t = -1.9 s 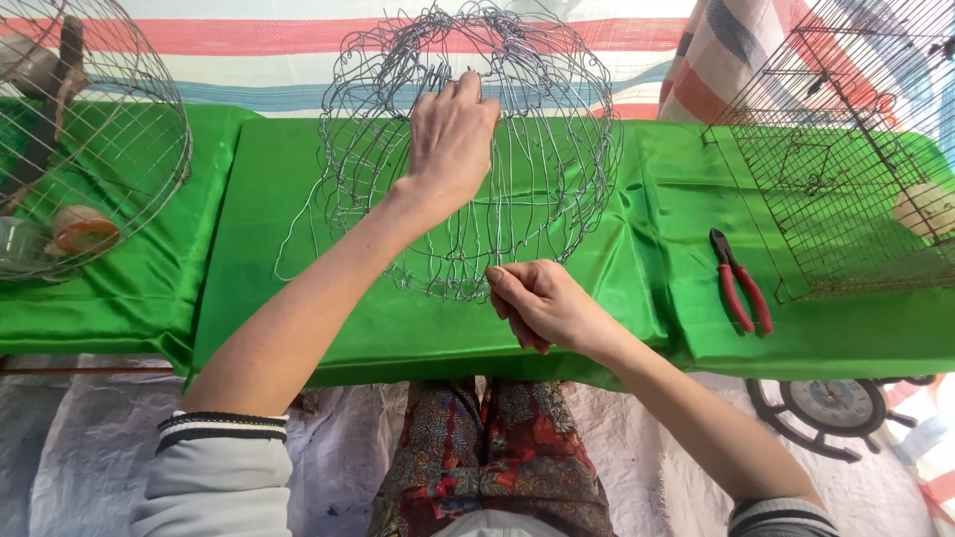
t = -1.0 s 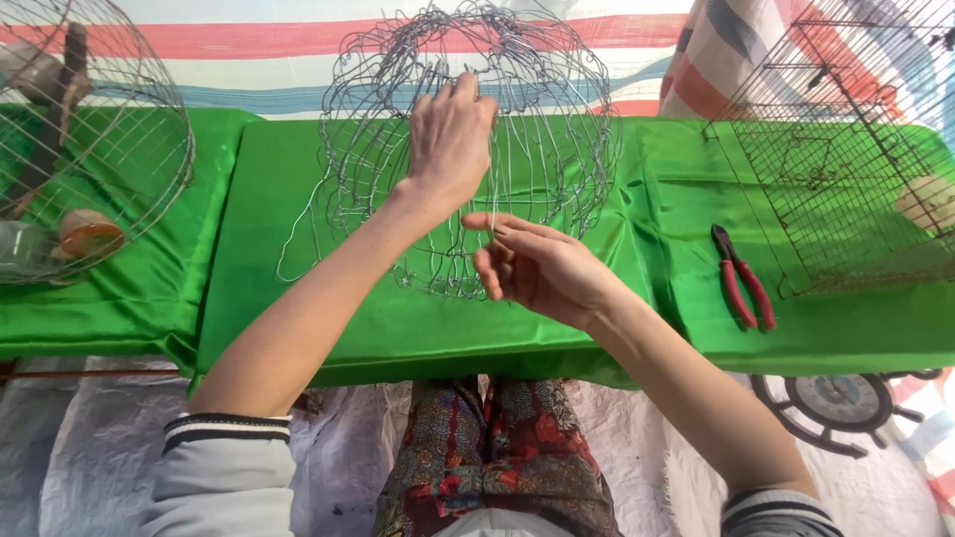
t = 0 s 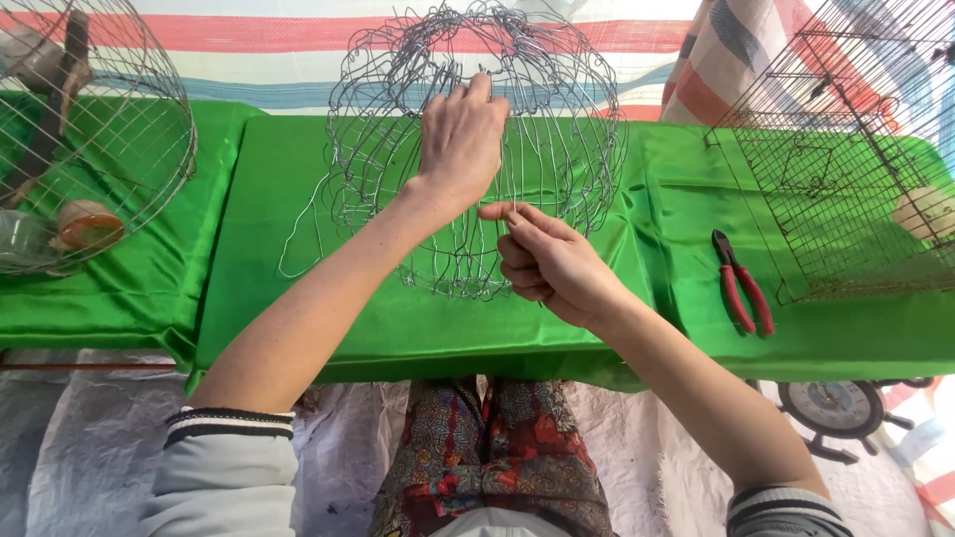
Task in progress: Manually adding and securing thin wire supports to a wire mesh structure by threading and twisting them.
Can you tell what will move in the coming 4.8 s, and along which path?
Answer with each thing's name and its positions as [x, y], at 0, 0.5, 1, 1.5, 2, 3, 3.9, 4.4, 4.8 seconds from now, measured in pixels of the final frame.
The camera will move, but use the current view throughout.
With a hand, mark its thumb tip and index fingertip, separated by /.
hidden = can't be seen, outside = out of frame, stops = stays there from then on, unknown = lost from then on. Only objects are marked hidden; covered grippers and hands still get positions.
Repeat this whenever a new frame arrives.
left hand: [480, 126]/[490, 124] [479, 121]/[490, 122] [476, 121]/[488, 121] [478, 122]/[489, 118] [479, 118]/[490, 116] [489, 97]/[494, 112] [479, 107]/[493, 112] [486, 106]/[503, 105] [499, 109]/[505, 108]
right hand: [513, 212]/[485, 214] [503, 253]/[477, 263] [503, 279]/[534, 219] [512, 279]/[505, 236] [511, 276]/[507, 242] [527, 274]/[528, 225] [529, 273]/[540, 223] stops

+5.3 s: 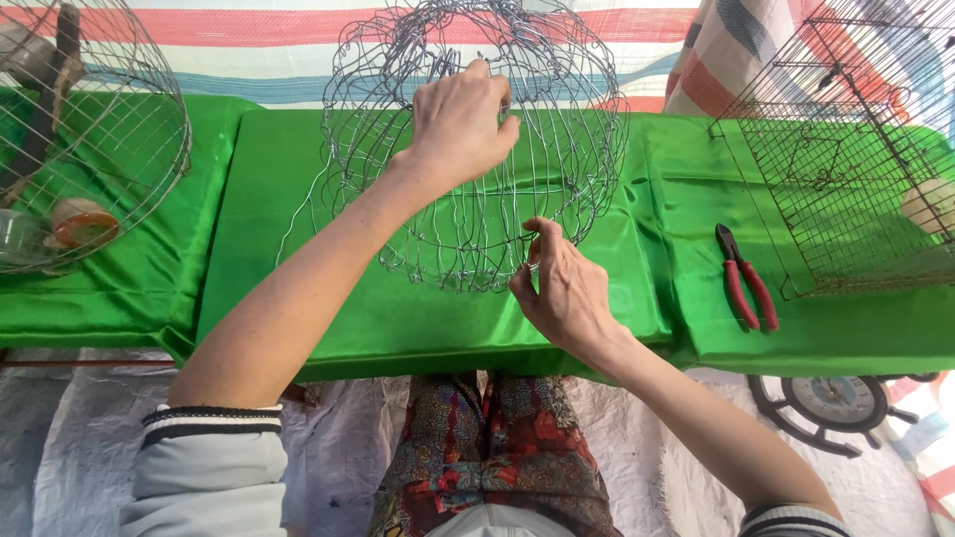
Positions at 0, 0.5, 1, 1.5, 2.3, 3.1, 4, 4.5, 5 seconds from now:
left hand: [501, 113]/[495, 106] [506, 101]/[498, 102] [506, 104]/[498, 105] [532, 80]/[502, 112] [536, 79]/[497, 109] [533, 72]/[497, 107] [529, 55]/[489, 113] [524, 49]/[486, 103] [504, 190]/[489, 222]
right hand: [526, 268]/[532, 223] [525, 268]/[533, 222] [522, 266]/[532, 220] [526, 261]/[536, 218] [519, 267]/[517, 266] [514, 272]/[505, 284] [521, 262]/[514, 285] [517, 263]/[508, 279] [528, 271]/[515, 286]

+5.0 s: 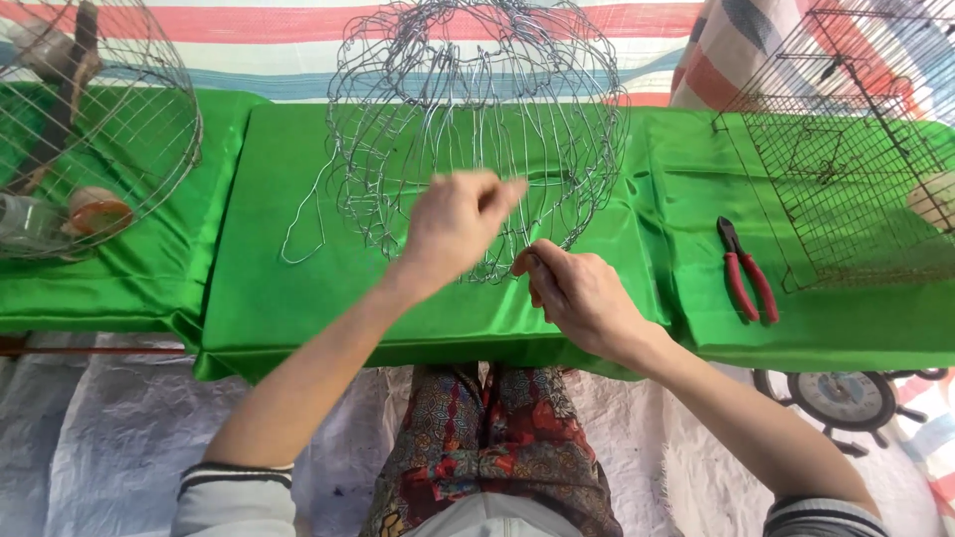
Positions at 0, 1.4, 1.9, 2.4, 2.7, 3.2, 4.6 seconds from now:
left hand: [516, 182]/[500, 213] [528, 219]/[528, 220] [531, 217]/[529, 218] [533, 215]/[533, 222] [531, 213]/[532, 221] [527, 210]/[528, 213] [530, 217]/[529, 213]
right hand: [538, 262]/[524, 277] [507, 118]/[516, 99] [506, 105]/[526, 117] [505, 94]/[532, 121] [486, 83]/[525, 117] [477, 58]/[520, 115] [479, 45]/[513, 96]

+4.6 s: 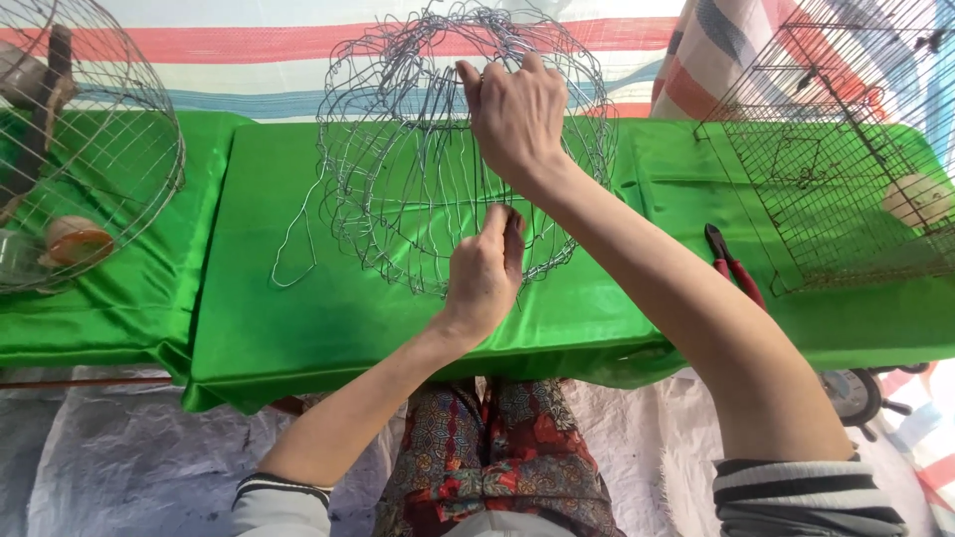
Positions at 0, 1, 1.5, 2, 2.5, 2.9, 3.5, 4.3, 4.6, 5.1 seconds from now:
left hand: [519, 228]/[518, 225] [516, 227]/[520, 216] [516, 232]/[519, 220] [516, 229]/[520, 230] [494, 238]/[527, 229] [501, 243]/[528, 254] [503, 250]/[524, 271] [505, 268]/[512, 259] [510, 266]/[517, 263] [510, 262]/[527, 273]
right hand: [460, 63]/[495, 110] [453, 51]/[494, 114] [461, 46]/[491, 112] [461, 42]/[493, 105] [495, 70]/[485, 79] [536, 129]/[529, 129] [504, 157]/[527, 145] [501, 176]/[512, 166] [504, 183]/[509, 157] [532, 238]/[533, 232]

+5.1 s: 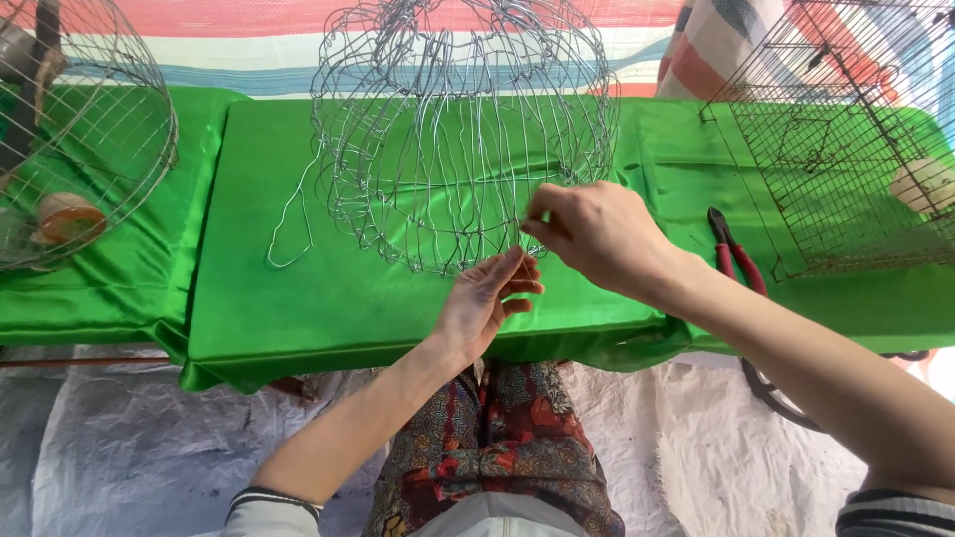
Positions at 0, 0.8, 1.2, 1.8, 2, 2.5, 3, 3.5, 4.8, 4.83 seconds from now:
thin wire support strand: [513, 169] [517, 171] [515, 169] [515, 168] [514, 169] [512, 169] [512, 167] [514, 167] [525, 142] [524, 142]
left hand: [515, 251]/[531, 262] [474, 234]/[454, 180] [514, 223]/[510, 205] [524, 226]/[519, 218] [520, 226]/[518, 220] [517, 225]/[521, 216] [517, 225]/[521, 216] [521, 224]/[523, 215] [530, 155]/[534, 151] [529, 155]/[533, 150]
right hand: [538, 225]/[538, 219] [525, 271]/[516, 259] [526, 269]/[518, 266] [524, 268]/[523, 265] [526, 269]/[527, 270] [530, 279]/[526, 274] [527, 280]/[522, 276] [521, 271]/[522, 286] [518, 259]/[538, 220] [516, 258]/[536, 221]

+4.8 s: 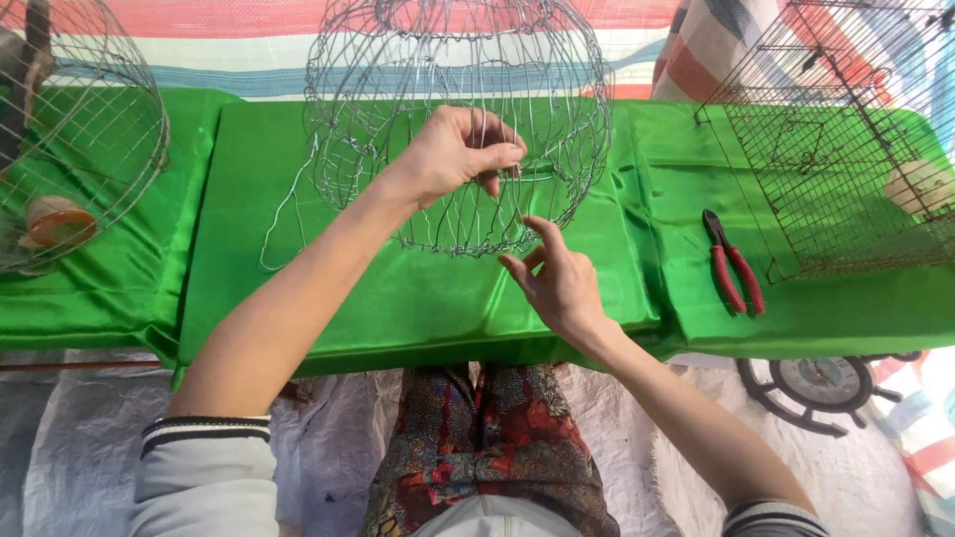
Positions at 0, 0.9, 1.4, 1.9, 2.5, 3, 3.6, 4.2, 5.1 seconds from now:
thin wire support strand: [513, 142] [503, 150] [505, 151] [505, 152] [506, 152] [506, 152] [504, 151] [501, 152] [501, 158]
left hand: [519, 155]/[523, 150] [510, 179]/[516, 172] [514, 185]/[519, 177] [513, 188]/[516, 180] [512, 192]/[517, 183] [513, 196]/[514, 189] [515, 186]/[520, 184] [515, 189]/[519, 196] [519, 203]/[525, 200]
right hand: [508, 258]/[528, 221] [511, 259]/[510, 241] [509, 262]/[510, 244] [544, 247]/[534, 237] [521, 249]/[522, 233] [520, 252]/[534, 254] [518, 260]/[532, 268] [497, 77]/[502, 57] [488, 54]/[507, 83]

